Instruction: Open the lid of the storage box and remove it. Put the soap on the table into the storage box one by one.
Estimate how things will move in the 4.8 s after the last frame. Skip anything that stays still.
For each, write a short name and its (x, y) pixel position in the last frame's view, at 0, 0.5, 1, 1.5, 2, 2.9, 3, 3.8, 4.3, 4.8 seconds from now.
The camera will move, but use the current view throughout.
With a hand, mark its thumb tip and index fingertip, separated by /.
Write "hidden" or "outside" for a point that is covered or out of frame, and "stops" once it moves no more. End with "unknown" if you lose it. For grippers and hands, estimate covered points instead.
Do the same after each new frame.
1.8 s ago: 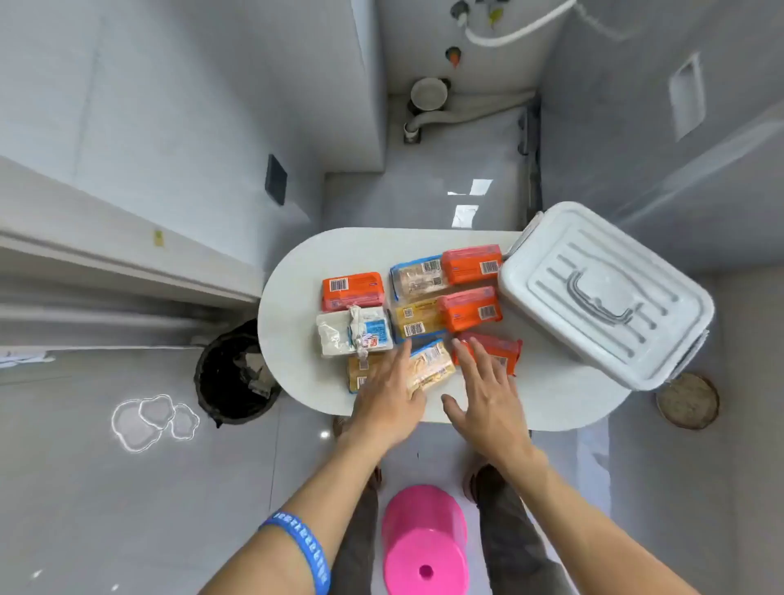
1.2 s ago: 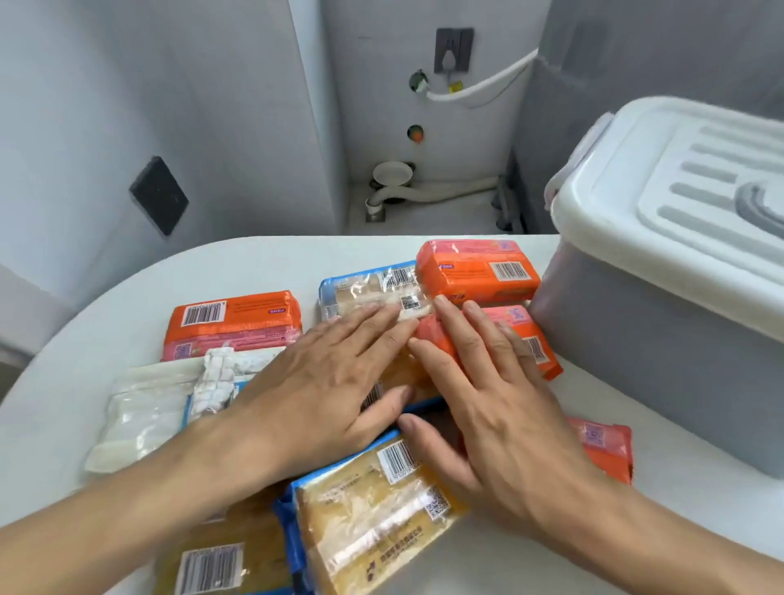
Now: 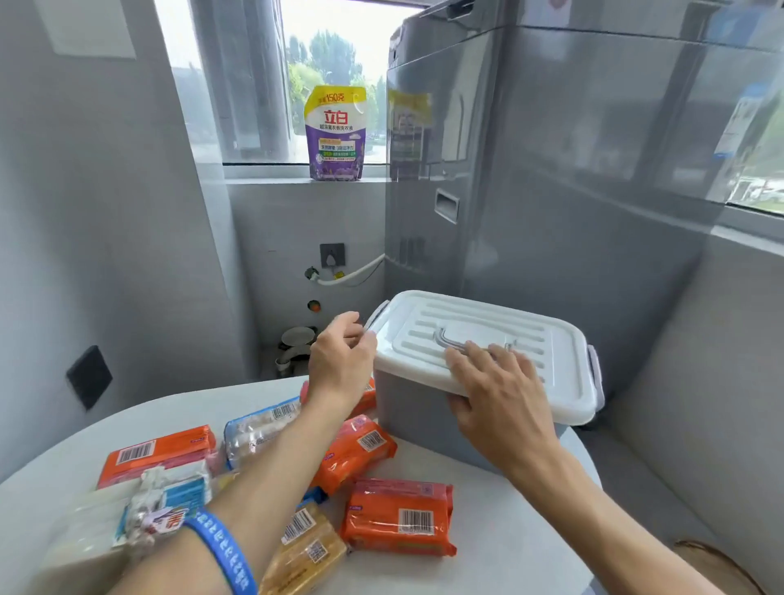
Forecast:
white box lid with gray handle: (483, 350) (483, 350) (483, 350) (483, 350) (473, 349) (479, 338) (488, 311) (571, 393) (487, 422) (539, 479)
blue plastic storage box: (447, 417) (447, 417) (447, 417) (447, 417) (447, 417) (447, 417) (447, 417) (383, 271) (401, 308) (517, 377)
left hand: (367, 333)/(360, 315) (366, 322)/(368, 350) (445, 342)/(444, 325) (456, 362)/(462, 340) (417, 367)/(393, 342) (431, 373)/(381, 304) (449, 384)/(398, 300) (352, 313)/(365, 299) (370, 340)/(381, 330) (480, 384)/(492, 380)
right hand: (460, 401)/(456, 362) (467, 412)/(467, 381) (448, 413)/(454, 380) (601, 363)/(611, 396) (470, 398)/(480, 367) (465, 389)/(479, 342) (484, 360)/(497, 320) (544, 415)/(566, 394) (513, 424)/(526, 387) (605, 345)/(605, 355)

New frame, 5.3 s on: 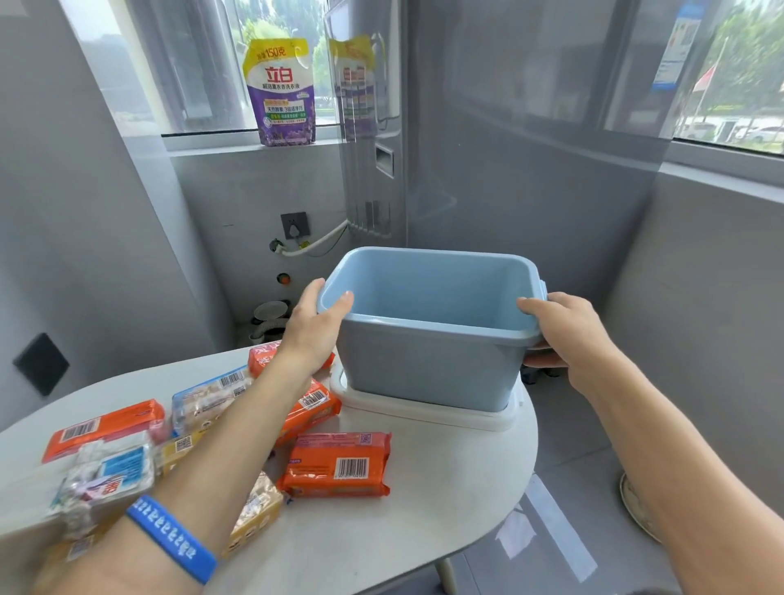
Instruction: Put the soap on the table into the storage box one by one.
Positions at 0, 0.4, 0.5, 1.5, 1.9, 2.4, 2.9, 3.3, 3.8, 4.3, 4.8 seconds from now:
orange wrapped soap bar: (306, 410) (306, 410) (306, 410) (219, 325) (370, 266) (384, 321) (369, 319) hidden hidden hidden hidden
orange wrapped soap bar: (338, 464) (338, 464) (338, 464) (325, 327) (447, 275) (461, 326) stops
orange wrapped soap bar: (272, 359) (272, 359) (272, 359) (272, 359) (272, 359) (272, 359) (272, 359) (272, 359) (213, 344) (291, 233) (440, 285)
yellow soap bar in blue-edged wrapper: (181, 449) (181, 449) (181, 449) (181, 449) (181, 449) (181, 449) (181, 449) (181, 449) (123, 437) (141, 269) (377, 276)
left hand: (343, 290)/(332, 279) (337, 293)/(324, 280) (330, 293)/(316, 284) (243, 302)/(276, 309) (387, 253)/(368, 243) (364, 313)/(374, 311) (348, 274)/(360, 268) (217, 414)/(220, 395) (194, 448)/(220, 402) (201, 277)/(239, 271) (397, 277)/(375, 269)
right hand: (517, 308)/(519, 316) (515, 306)/(518, 319) (522, 293)/(540, 300) (326, 312)/(293, 322) (433, 261)/(451, 232) (465, 319)/(462, 316) (419, 287)/(402, 283) (263, 364)/(248, 351) (252, 366)/(244, 326) (332, 218)/(321, 210) (436, 267)/(440, 266)

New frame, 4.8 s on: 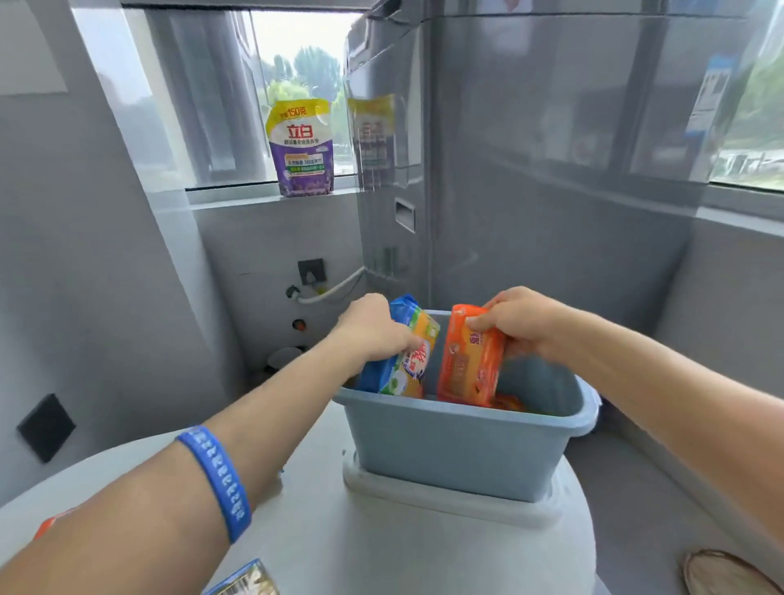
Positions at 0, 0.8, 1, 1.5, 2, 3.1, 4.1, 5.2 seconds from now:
orange wrapped soap bar: (472, 356) (444, 398) (443, 397) (443, 397) (443, 397) (443, 397) hidden hidden
orange wrapped soap bar: (47, 528) (47, 528) (47, 528) (47, 528) (100, 519) (413, 326) hidden hidden
yellow soap bar in blue-edged wrapper: (402, 348) (404, 385) (388, 382) stops
yellow soap bar in blue-edged wrapper: (245, 580) (245, 580) (245, 580) (245, 580) (212, 585) (485, 332) hidden (497, 393)
yellow soap bar in blue-edged wrapper: outside outside outside outside outside outside outside (136, 506)
left hand: (423, 344)/(398, 333) (381, 387)/(381, 389) (366, 352)/(374, 352) (104, 529)/(127, 484) (123, 532)/(123, 502) (423, 305)/(405, 298) (279, 367)/(291, 363) (96, 459)/(173, 452)
right hand: (464, 331)/(468, 328) (461, 402)/(456, 394) (438, 357)/(434, 356) outside/(165, 587) outside/(195, 563) (467, 289)/(486, 284) (354, 388)/(352, 384) (228, 451)/(213, 485)

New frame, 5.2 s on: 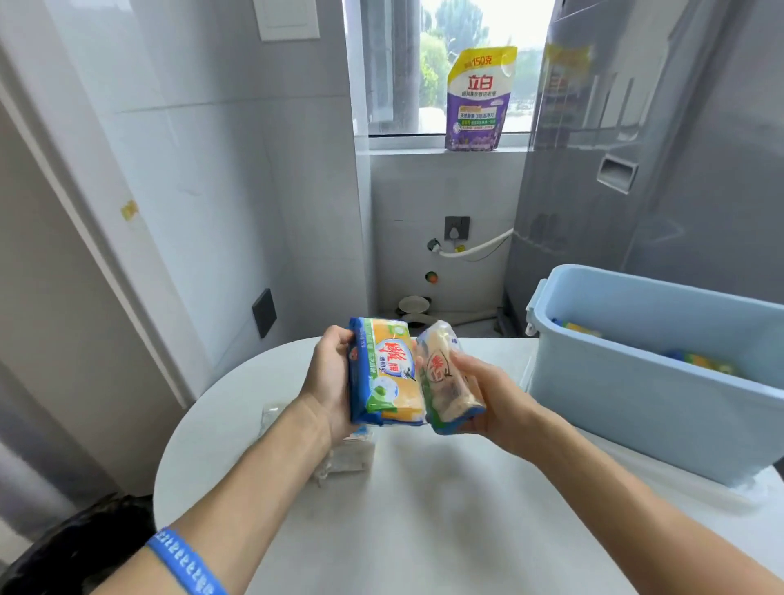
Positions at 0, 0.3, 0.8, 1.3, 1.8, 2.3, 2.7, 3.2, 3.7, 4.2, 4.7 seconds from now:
yellow soap bar in blue-edged wrapper: (387, 372) (411, 359) (606, 275) (587, 331) (574, 325) stops
pale soap bar in clear blue wrapper: (447, 377) (491, 363) (734, 307) (706, 362) (711, 362) stops
white soap in crumpled clear wrapper: (325, 448) (325, 448) (325, 448) (325, 448) (325, 448) (325, 448) (319, 440) (439, 313) (720, 290) (672, 336) (455, 342)
left hand: (370, 329)/(409, 341) (415, 322)/(433, 329) (637, 249)/(610, 242) (583, 316)/(593, 315) (539, 313)/(542, 294) (312, 357)/(318, 345) (316, 377)/(310, 371) (450, 298)/(443, 306) (680, 266)/(679, 287) (640, 336)/(627, 331) (555, 326)/(549, 312)
right hand: (447, 352)/(424, 377) (482, 357)/(469, 361) (721, 294)/(744, 261) (704, 359)/(653, 341) (648, 325)/(631, 331) (342, 460)/(336, 394) (308, 478)/(327, 407) (437, 356)/(471, 274) (661, 294)/(707, 261) (656, 344)/(665, 345) (771, 342)/(774, 338)

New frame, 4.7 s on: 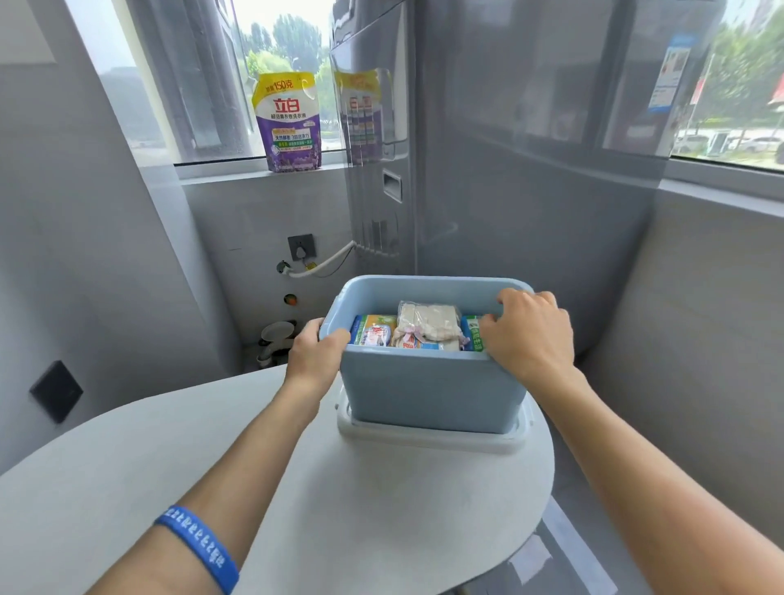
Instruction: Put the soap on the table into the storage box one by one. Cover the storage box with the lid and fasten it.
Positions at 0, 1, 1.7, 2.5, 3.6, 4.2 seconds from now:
white box lid with gray handle: (431, 437) (431, 437) (431, 437) (447, 418) (151, 414) (166, 398)
blue plastic storage box: (435, 356) (281, 371) (227, 417) (223, 409) (201, 469) (201, 469)
left hand: (343, 337)/(343, 323) (167, 386)/(167, 370) (341, 408)/(316, 392) (327, 394)/(306, 376) (42, 381)/(58, 396) (99, 410)/(95, 413)
right hand: (498, 312)/(503, 307) (378, 346)/(379, 328) (388, 383)/(399, 371) (414, 456)/(449, 411) (223, 444)/(258, 376) (284, 361)/(269, 351)

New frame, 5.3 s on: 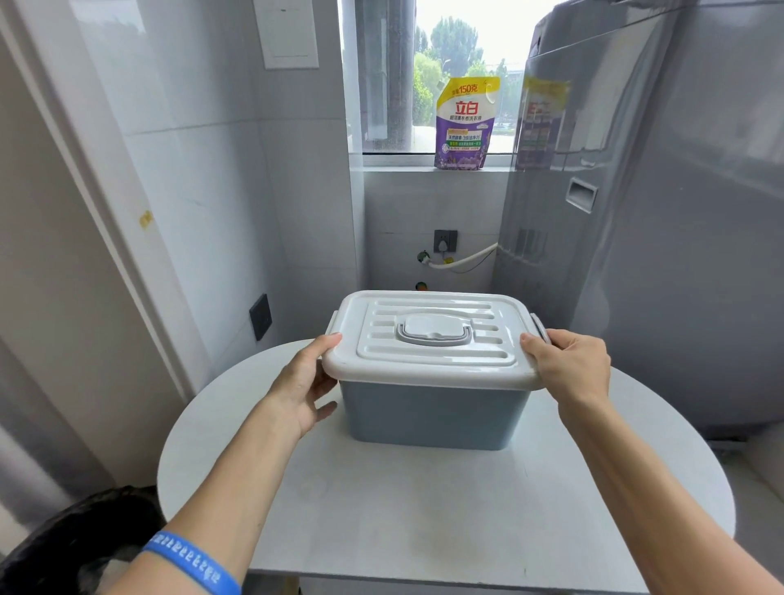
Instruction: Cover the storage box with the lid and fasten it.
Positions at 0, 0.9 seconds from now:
white box lid with gray handle: (432, 336) (430, 314)
left hand: (343, 340)/(343, 354) (345, 326)/(341, 338)
right hand: (527, 337)/(529, 349) (516, 314)/(518, 322)

